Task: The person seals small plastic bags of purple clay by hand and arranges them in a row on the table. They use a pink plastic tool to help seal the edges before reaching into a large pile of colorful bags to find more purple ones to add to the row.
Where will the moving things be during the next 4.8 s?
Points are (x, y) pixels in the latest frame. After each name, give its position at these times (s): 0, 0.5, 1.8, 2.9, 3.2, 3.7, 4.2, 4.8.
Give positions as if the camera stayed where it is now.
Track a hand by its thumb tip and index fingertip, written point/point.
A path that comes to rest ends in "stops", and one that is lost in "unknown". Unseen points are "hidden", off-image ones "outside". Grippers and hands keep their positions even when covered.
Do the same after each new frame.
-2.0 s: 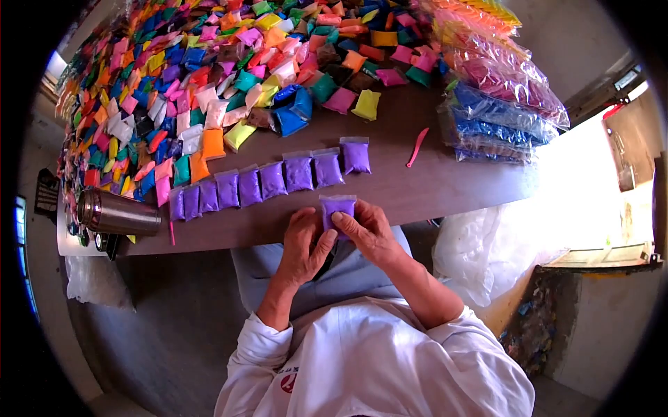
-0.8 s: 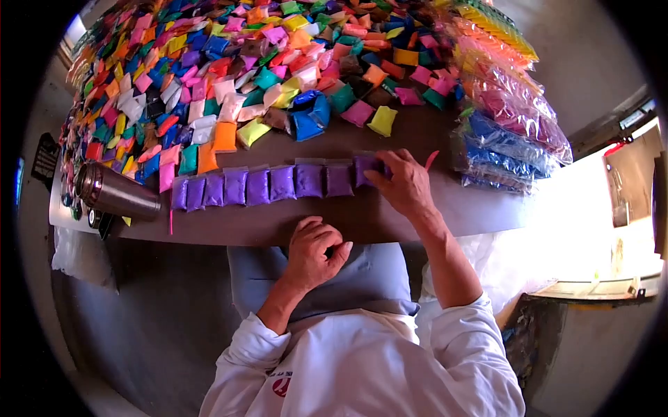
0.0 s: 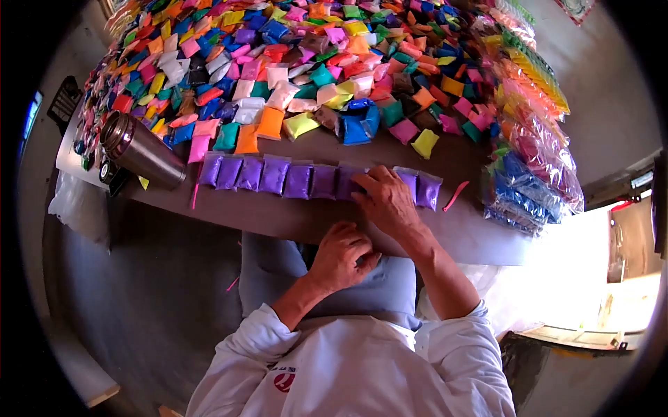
left hand: (375, 254)/(367, 253) (372, 257)/(365, 253) (374, 264)/(379, 241) (382, 244)/(372, 252) (383, 236)/(370, 248) (390, 232)/(376, 244) (392, 229)/(382, 240) (397, 224)/(389, 236)
right hand: (361, 195)/(359, 177) (313, 188)/(310, 170) (252, 184)/(252, 171) (435, 217)/(437, 215) (428, 221)/(429, 218) (432, 222)/(433, 219) (438, 222)/(439, 219) (437, 221)/(439, 218)

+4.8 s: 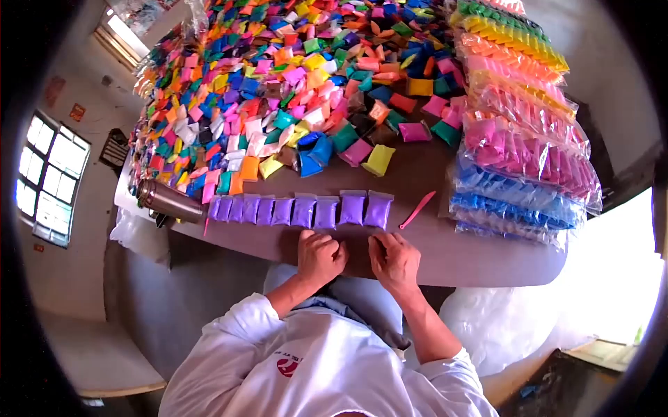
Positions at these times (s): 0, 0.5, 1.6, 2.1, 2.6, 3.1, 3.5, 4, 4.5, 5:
purple clay bag: hidden hidden (230, 97) (230, 97) (230, 97) (230, 97) (228, 99) (239, 125) (333, 170) (365, 241)
left hand: (344, 244)/(333, 256) (342, 253)/(331, 260) (345, 268)/(336, 266) (347, 273)/(337, 270) (346, 281)/(345, 278) (347, 281)/(348, 277) (333, 281)/(335, 278) (346, 270)/(344, 268) (345, 258)/(342, 255) (344, 244)/(346, 248)
right hand: (374, 241)/(377, 238) (367, 239)/(371, 236) (367, 240)/(370, 234) (366, 238)/(369, 236) (299, 186)/(298, 181) (225, 106)/(222, 102) (233, 100)/(229, 91) (232, 132)/(240, 123) (327, 175)/(333, 167) (360, 238)/(362, 236)

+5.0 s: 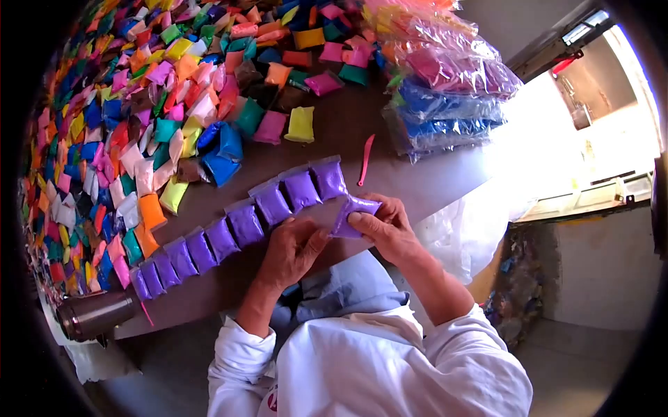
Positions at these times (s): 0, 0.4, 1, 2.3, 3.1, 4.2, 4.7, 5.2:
purple clay bag: (354, 216) (357, 226) (336, 234) (330, 232) (334, 234) (365, 186) (353, 161) (358, 159)
left hand: (329, 233)/(325, 236) (341, 248)/(329, 247) (343, 258)/(330, 258) (334, 259)/(330, 254) (338, 264)/(332, 249) (336, 260)/(328, 267) stops
right hand: (350, 216)/(345, 213) (356, 222)/(352, 226) (354, 255)/(355, 231) (330, 240)/(321, 241) (336, 239)/(323, 232) (369, 199)/(364, 188) (360, 170)/(373, 155) (359, 173)/(364, 160)

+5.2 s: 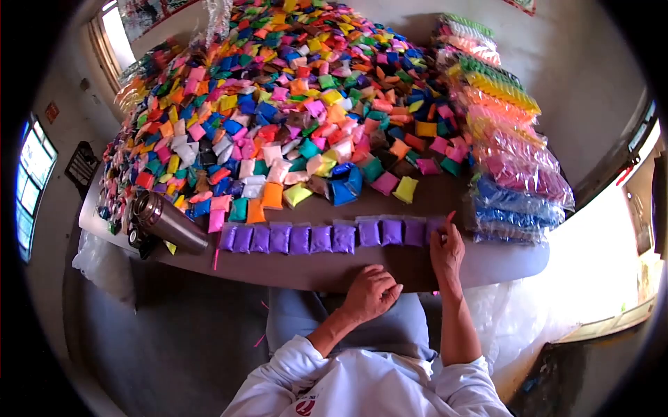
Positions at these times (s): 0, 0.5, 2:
right hand: (435, 235)/(441, 227) (442, 233)/(448, 229) (384, 208)/(386, 193)

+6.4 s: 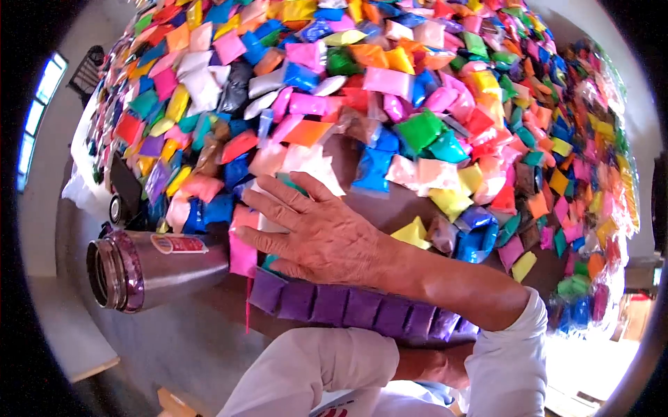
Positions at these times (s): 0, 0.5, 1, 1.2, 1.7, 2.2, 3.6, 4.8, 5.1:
purple clay bag: hidden hidden hidden hidden hidden hidden (526, 111) (493, 352) (489, 361)
yellow clay bag: (412, 234) (412, 234) (412, 234) (412, 234) (414, 196) (414, 202) stops
teal clay bag: (271, 261) (292, 227) (310, 199) stops
orange clay bag: hidden (342, 198) (350, 169) stops
pink clay bag: (243, 255) (243, 248) (255, 214) stops
right hand: (277, 263)/(251, 230) (266, 246)/(253, 232) (422, 170)/(416, 124) (428, 252)/(429, 195) (430, 207)/(428, 175) (456, 35)/(451, 29) (529, 111)/(520, 98) (499, 354)/(492, 350) (498, 359)/(485, 358)

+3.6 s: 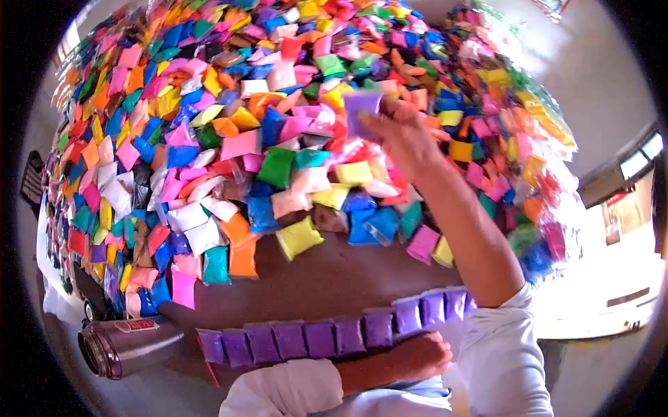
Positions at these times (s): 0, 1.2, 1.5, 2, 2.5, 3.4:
purple clay bag: (362, 113) (450, 338) (447, 348) (458, 336) (455, 341) (454, 345)
left hand: (445, 368)/(436, 364) (458, 355)/(451, 339) (457, 360)/(453, 342) (451, 359)/(431, 360) (452, 362)/(442, 356) (450, 362)/(439, 356)
right hand: (361, 112)/(354, 103) (458, 337)/(449, 335) (457, 342)/(444, 345) (464, 339)/(454, 332) (454, 352)/(448, 343) (460, 344)/(452, 338)

